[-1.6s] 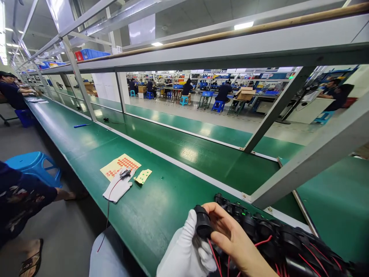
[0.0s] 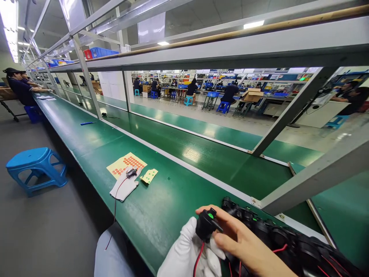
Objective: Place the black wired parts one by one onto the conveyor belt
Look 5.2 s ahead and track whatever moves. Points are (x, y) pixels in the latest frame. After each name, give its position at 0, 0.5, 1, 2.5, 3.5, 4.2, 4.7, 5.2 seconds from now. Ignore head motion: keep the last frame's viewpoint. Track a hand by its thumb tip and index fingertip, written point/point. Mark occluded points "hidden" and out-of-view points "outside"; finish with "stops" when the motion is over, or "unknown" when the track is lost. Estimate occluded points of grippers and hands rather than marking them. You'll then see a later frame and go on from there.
black pump with red wire: (207, 224) (196, 137) (154, 143) stops
black pump with red wire: (131, 172) (131, 172) (131, 172) (190, 234) (199, 233) (196, 209) (228, 147) (209, 161)
left hand: (199, 214)/(215, 233) (139, 193)/(149, 195) (127, 202)/(137, 203) (181, 217)/(200, 252) (202, 243)/(198, 236) (182, 207)/(221, 261) (164, 206)/(178, 212) (176, 213)/(189, 221)
right hand: (212, 235)/(196, 220) (198, 131)/(199, 130) (143, 167)/(145, 163) (190, 243)/(196, 231) (219, 242)/(201, 227) (196, 206)/(187, 222) (222, 147)/(222, 142) (215, 196)/(215, 190)

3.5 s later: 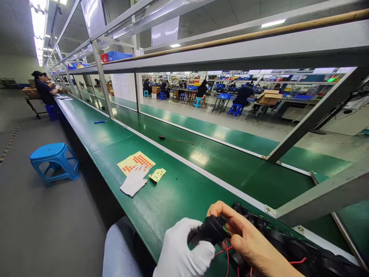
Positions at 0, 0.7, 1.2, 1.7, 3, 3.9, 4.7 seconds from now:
black pump with red wire: (211, 230) (207, 208) (244, 148) (161, 128) stops
black pump with red wire: hidden hidden hidden hidden (222, 231) (221, 227) (232, 238)
left hand: (212, 242)/(208, 236) (192, 205)/(232, 261) (173, 204)/(186, 211) (185, 211)/(197, 221) (222, 250)/(218, 234) (206, 212)/(226, 239) (233, 252)/(228, 226)
right hand: (232, 239)/(212, 226) (207, 205)/(196, 221) (235, 150)/(235, 145) (225, 199)/(226, 194) (232, 260)/(233, 229) (219, 234)/(222, 230) (232, 261)/(230, 221)

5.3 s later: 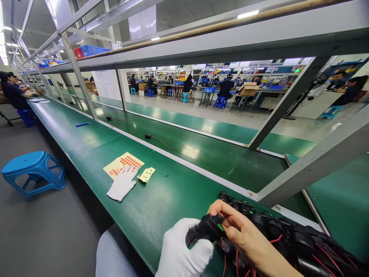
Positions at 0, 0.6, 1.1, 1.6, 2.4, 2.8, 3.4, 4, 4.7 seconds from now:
black pump with red wire: (209, 229) (211, 204) (179, 157) (161, 131) stops
black pump with red wire: hidden hidden hidden hidden (225, 241) (229, 246) (220, 233) (224, 242) (213, 222)
left hand: (210, 234)/(209, 233) (187, 203)/(197, 211) (167, 204)/(175, 208) (183, 206)/(192, 213) (241, 261)/(237, 236) (241, 265)/(242, 245) (206, 208)/(237, 258) (229, 247)/(228, 221) (199, 215)/(226, 243)
right hand: (226, 229)/(211, 223) (211, 203)/(208, 198) unknown

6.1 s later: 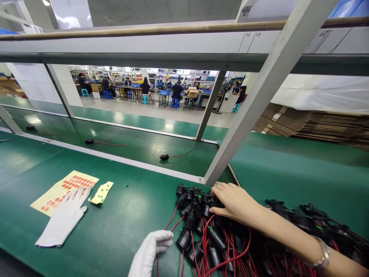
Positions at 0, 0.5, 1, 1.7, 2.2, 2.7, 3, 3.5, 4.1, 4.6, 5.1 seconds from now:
black pump with red wire: hidden hidden (197, 243) (188, 251) (177, 240) (175, 248) (184, 263) (174, 248) (180, 129) (171, 159) (162, 160)
left hand: (153, 235)/(169, 237) (175, 230)/(185, 236) (207, 247)/(215, 234) (202, 267)/(198, 248) (165, 227)/(197, 249) (190, 258)/(179, 234) (185, 258)/(184, 233) (177, 242)/(191, 256) (133, 218)/(146, 212) (127, 229)/(146, 222) (144, 223)/(156, 222)
right hand: (213, 205)/(217, 200) (212, 198)/(217, 198) (209, 247)/(199, 239) (203, 253)/(192, 254) (182, 248)/(181, 235) (188, 265)/(181, 232) (192, 263)/(176, 243) (197, 251)/(180, 230) (182, 126)/(178, 128) (169, 164)/(168, 161) (171, 193)/(173, 192)

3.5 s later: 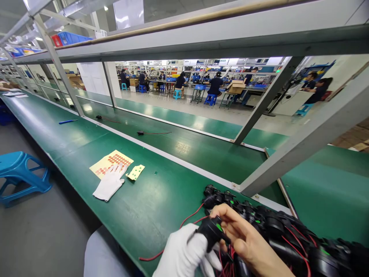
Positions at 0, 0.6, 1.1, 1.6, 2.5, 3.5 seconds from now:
black pump with red wire: (210, 232) (226, 123) (204, 154) (137, 126) stops
black pump with red wire: hidden (210, 199) (210, 199) (207, 194) (198, 233) (192, 226)
left hand: (209, 230)/(221, 249) (164, 197)/(174, 197) (158, 204)/(172, 206) (173, 205)/(183, 209) (200, 253)/(195, 235) (184, 207)/(211, 239)
right hand: (234, 244)/(211, 222) (229, 120)/(221, 123) (200, 160)/(200, 157) (200, 188)/(201, 187) (212, 235)/(199, 229) (200, 231)/(196, 220)

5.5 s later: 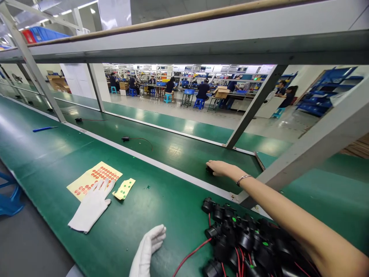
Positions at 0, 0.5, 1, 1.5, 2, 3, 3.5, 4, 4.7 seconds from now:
black pump with red wire: (209, 167) (201, 170) stops
black pump with red wire: (212, 232) (214, 238) outside outside outside outside outside outside (222, 184)
left hand: (151, 227)/(165, 227) (165, 244)/(180, 237) outside outside outside (184, 273)/outside outside/(205, 262) outside/(196, 265) (163, 241)/(169, 224)
right hand: (204, 159)/(204, 155) (211, 236)/(214, 238) outside outside outside outside/(208, 270) outside/(207, 276) outside/(205, 270) (214, 185)/(210, 173)

